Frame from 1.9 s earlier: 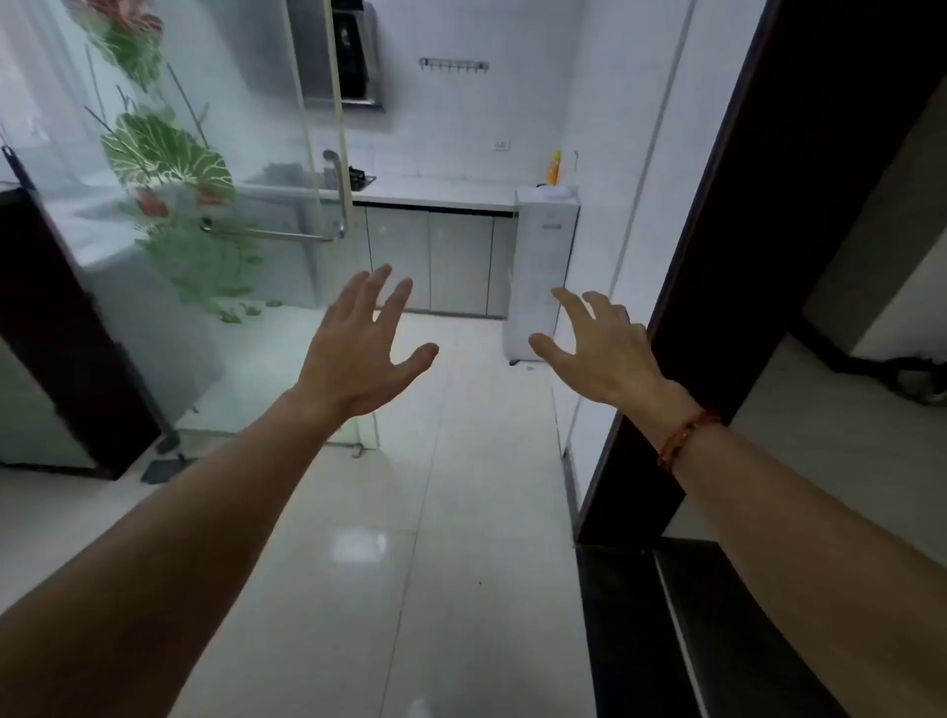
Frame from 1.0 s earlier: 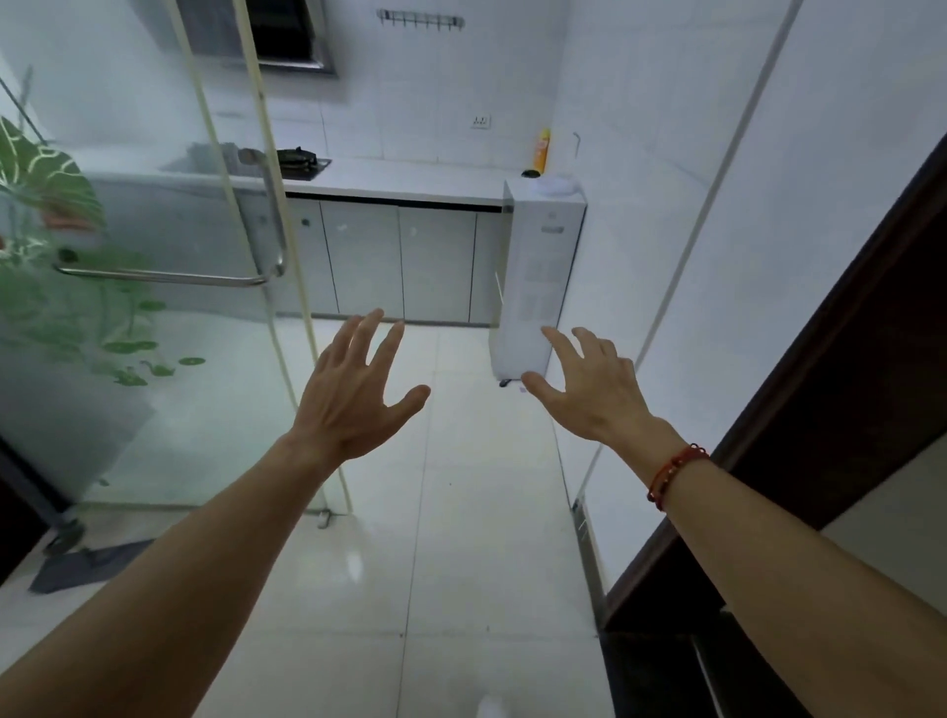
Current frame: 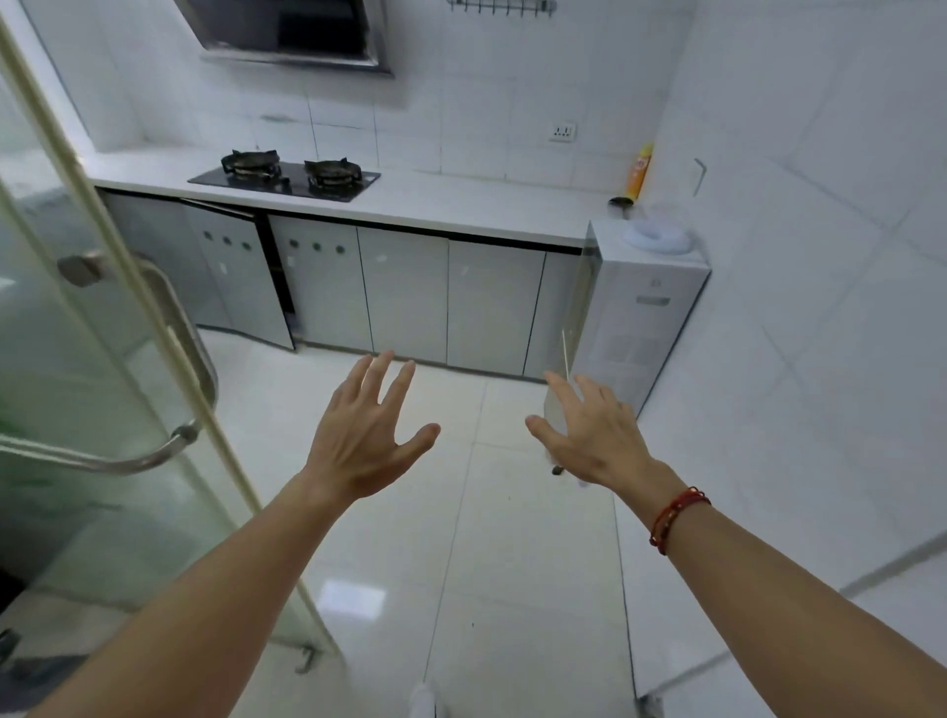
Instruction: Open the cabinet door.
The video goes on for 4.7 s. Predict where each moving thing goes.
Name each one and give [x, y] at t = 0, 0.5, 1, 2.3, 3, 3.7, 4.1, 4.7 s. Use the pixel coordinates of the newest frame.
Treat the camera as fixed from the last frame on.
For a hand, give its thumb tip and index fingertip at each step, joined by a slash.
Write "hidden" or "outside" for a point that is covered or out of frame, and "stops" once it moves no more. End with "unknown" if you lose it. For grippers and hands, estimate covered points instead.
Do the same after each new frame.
grey glass cabinet door: [405, 295] [405, 295] [405, 295] [405, 295] [405, 295] [405, 295] [396, 286] [400, 273]
grey glass cabinet door: [491, 308] [491, 308] [491, 308] [491, 308] [491, 308] [491, 308] [504, 297] [502, 287]
left hand: [432, 422]/[405, 367] [425, 310]/[408, 283] [433, 258]/[419, 241] [412, 210]/[407, 206] [423, 207]/[413, 205] [428, 216]/[429, 228] [433, 211]/[436, 225] [438, 220]/[438, 225]
right hand: [533, 411]/[550, 368] [488, 305]/[504, 283] [482, 257]/[494, 242] [446, 211]/[457, 205] [452, 209]/[467, 209] [462, 222]/[462, 225] [458, 223]/[457, 225] [455, 226]/[456, 229]

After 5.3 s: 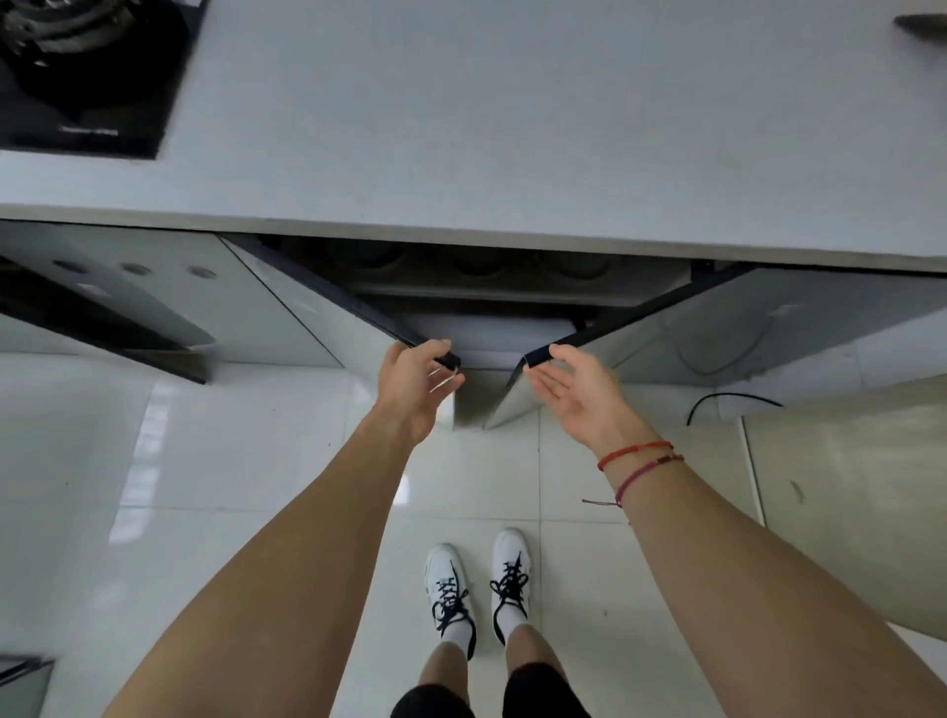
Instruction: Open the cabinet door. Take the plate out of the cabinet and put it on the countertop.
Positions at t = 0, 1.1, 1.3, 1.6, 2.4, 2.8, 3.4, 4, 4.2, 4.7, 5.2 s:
grey glass cabinet door: [348, 333] [258, 388] [256, 389] [222, 389] stops
grey glass cabinet door: [621, 340] [672, 399] [679, 395] [673, 376] stops
white plate with pink flowers: [370, 255] [370, 255] [370, 255] [370, 255] [370, 255] [370, 255] [370, 255] [370, 255] [371, 253] [371, 260] [383, 280]
white plate with orange fruit pattern: hidden hidden hidden hidden hidden hidden [378, 269] [378, 269] [378, 266] [379, 275] [392, 301]
left hand: [450, 346]/[442, 342] [222, 508]/[182, 504] [227, 515]/[176, 508] [278, 493]/[214, 468] [394, 398]/[322, 318] [357, 376]/[291, 317] [361, 303]/[326, 285] [344, 262]/[341, 266] [349, 259]/[345, 250] [347, 265]/[344, 254] [342, 271]/[347, 274]
right hand: [547, 352]/[545, 355] [717, 521]/[738, 529] [690, 533]/[779, 512] [661, 493]/[720, 452] [524, 384]/[555, 310] [482, 355]/[502, 291] [425, 312]/[444, 271] [404, 249]/[406, 256] [402, 246]/[402, 245] [400, 255]/[398, 252] [419, 264]/[417, 259]

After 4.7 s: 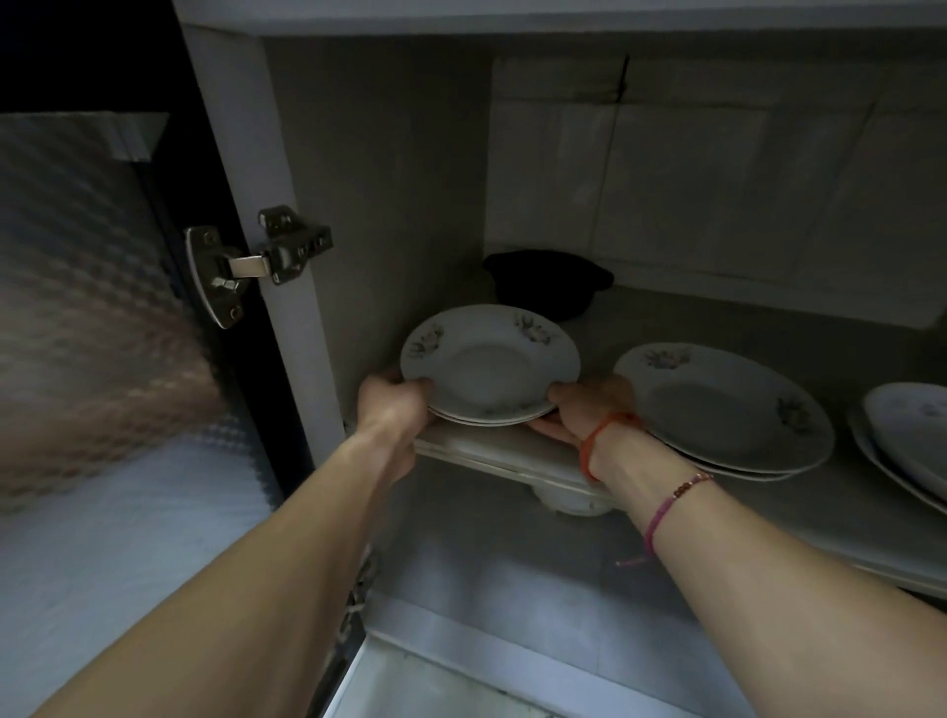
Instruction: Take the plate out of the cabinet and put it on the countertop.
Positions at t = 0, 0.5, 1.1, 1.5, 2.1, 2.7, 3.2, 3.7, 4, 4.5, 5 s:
white plate with pink flowers: [490, 361] [513, 384] [576, 439] hidden hidden hidden hidden hidden hidden outside outside
white plate with orange fruit pattern: [488, 422] [508, 472] hidden hidden hidden hidden hidden hidden hidden hidden hidden
left hand: [433, 388]/[434, 368] [420, 371]/[427, 382] [408, 480]/[424, 477] unknown
right hand: [543, 392]/[541, 381] [596, 396]/[591, 386] [713, 475]/[674, 464] unknown

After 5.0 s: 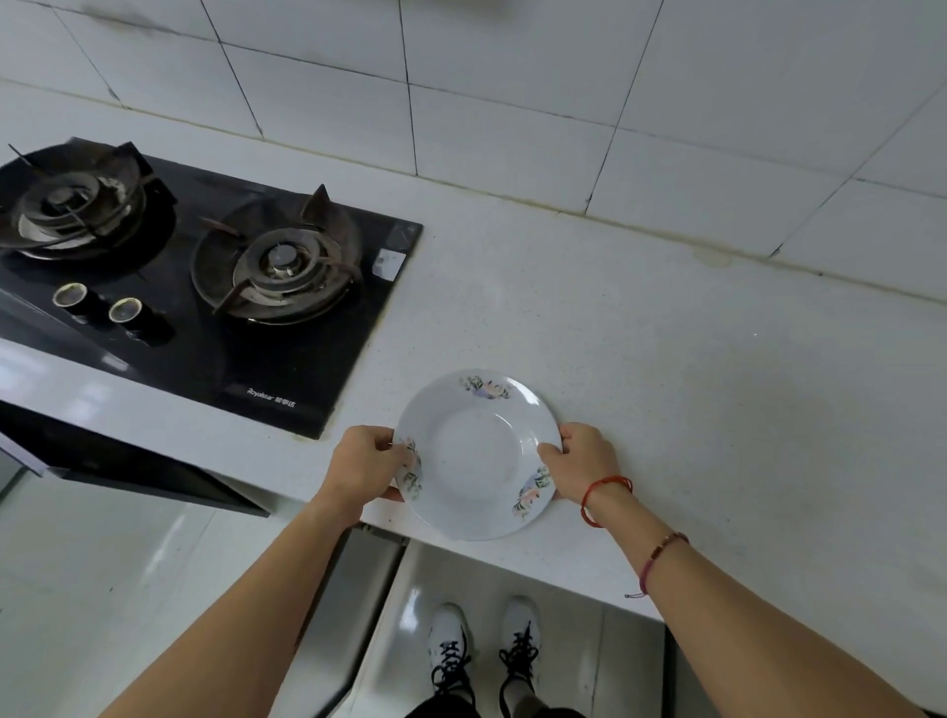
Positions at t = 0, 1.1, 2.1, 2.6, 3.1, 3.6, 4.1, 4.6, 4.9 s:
white plate with pink flowers: [476, 453] [475, 453] [510, 335] [518, 305] stops
left hand: [399, 450]/[416, 454] [394, 441]/[400, 444] [431, 322]/[433, 319] [449, 295]/[454, 289] [456, 294]/[462, 287] [456, 293]/[462, 289] [477, 281]/[443, 257] [487, 332]/[438, 269] [507, 343]/[454, 272]
right hand: [545, 449]/[549, 459] [549, 446]/[551, 447] [586, 331]/[588, 326] [581, 317]/[582, 301] [580, 319]/[581, 309] [578, 320]/[587, 308] [567, 301]/[591, 281] [574, 328]/[598, 276] [593, 330]/[614, 271]

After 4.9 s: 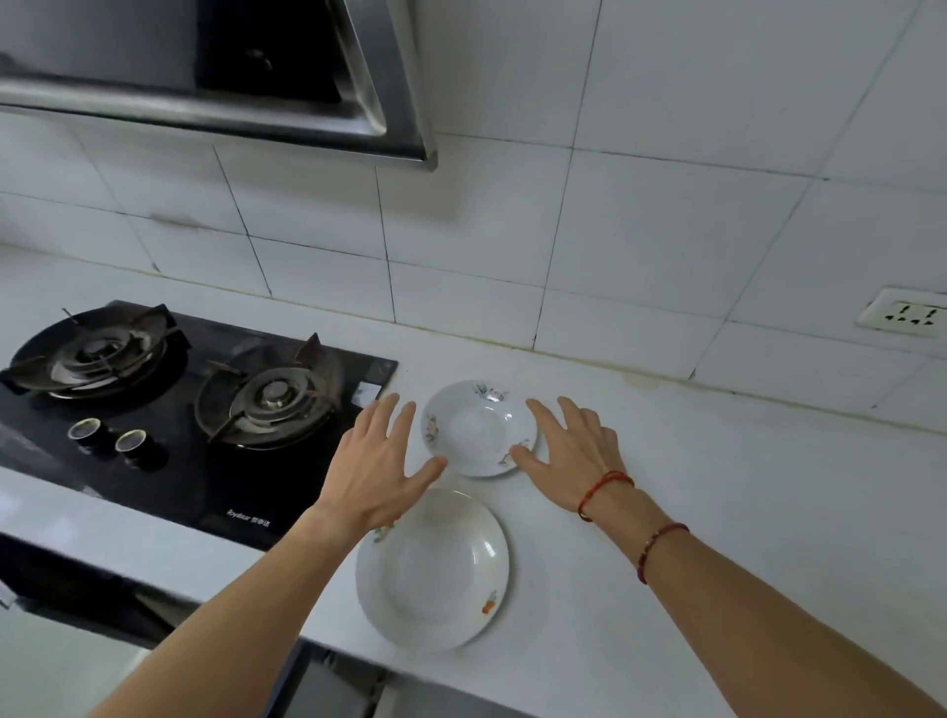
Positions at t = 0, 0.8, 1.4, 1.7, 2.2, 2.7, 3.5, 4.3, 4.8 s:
cream plate with colourful flowers: hidden hidden [553, 712] [553, 712] [553, 712] [553, 712] [551, 657] [554, 693] outside
left hand: [445, 455]/[408, 401] [449, 584]/[420, 494] outside/[484, 675] outside outside [516, 669]/[500, 628] [513, 589]/[519, 588] [509, 628]/[517, 621] outside
right hand: [517, 443]/[534, 396] [558, 545]/[584, 481] outside outside outside [583, 705]/[608, 660] [589, 624]/[589, 621] [590, 650]/[586, 655] outside

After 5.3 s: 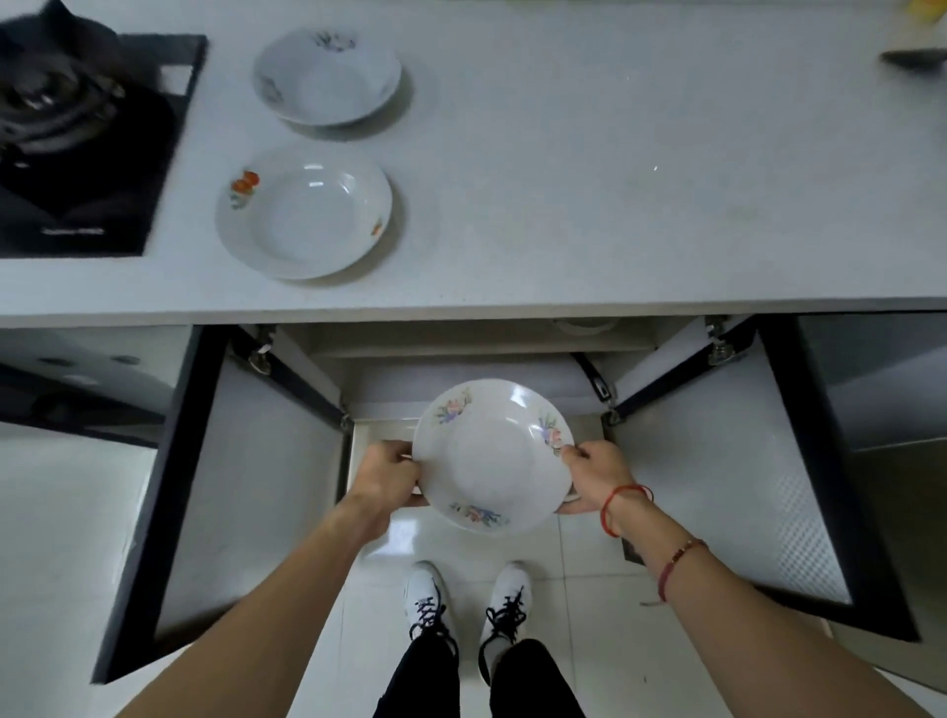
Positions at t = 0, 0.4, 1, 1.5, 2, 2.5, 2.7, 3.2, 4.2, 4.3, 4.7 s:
cream plate with colourful flowers: [493, 456] [523, 478] [583, 400] [598, 273] [486, 120] [489, 87] [501, 87] [505, 86] [504, 87] [504, 87] [507, 67]
left hand: [417, 480]/[436, 457] [406, 480]/[429, 457] [411, 383]/[439, 393] [415, 312]/[443, 327] [398, 216]/[413, 238] [403, 194]/[410, 222] [407, 191]/[414, 219] [407, 190]/[418, 197] [406, 185]/[421, 196] stops
right hand: [562, 452]/[553, 463] [601, 436]/[593, 456] [642, 347]/[636, 387] [639, 282]/[630, 322] [585, 201]/[579, 236] [572, 205]/[557, 205] [572, 207]/[557, 207] [565, 210]/[555, 213] [568, 195]/[575, 188] [568, 200]/[576, 188] [576, 186]/[576, 170]

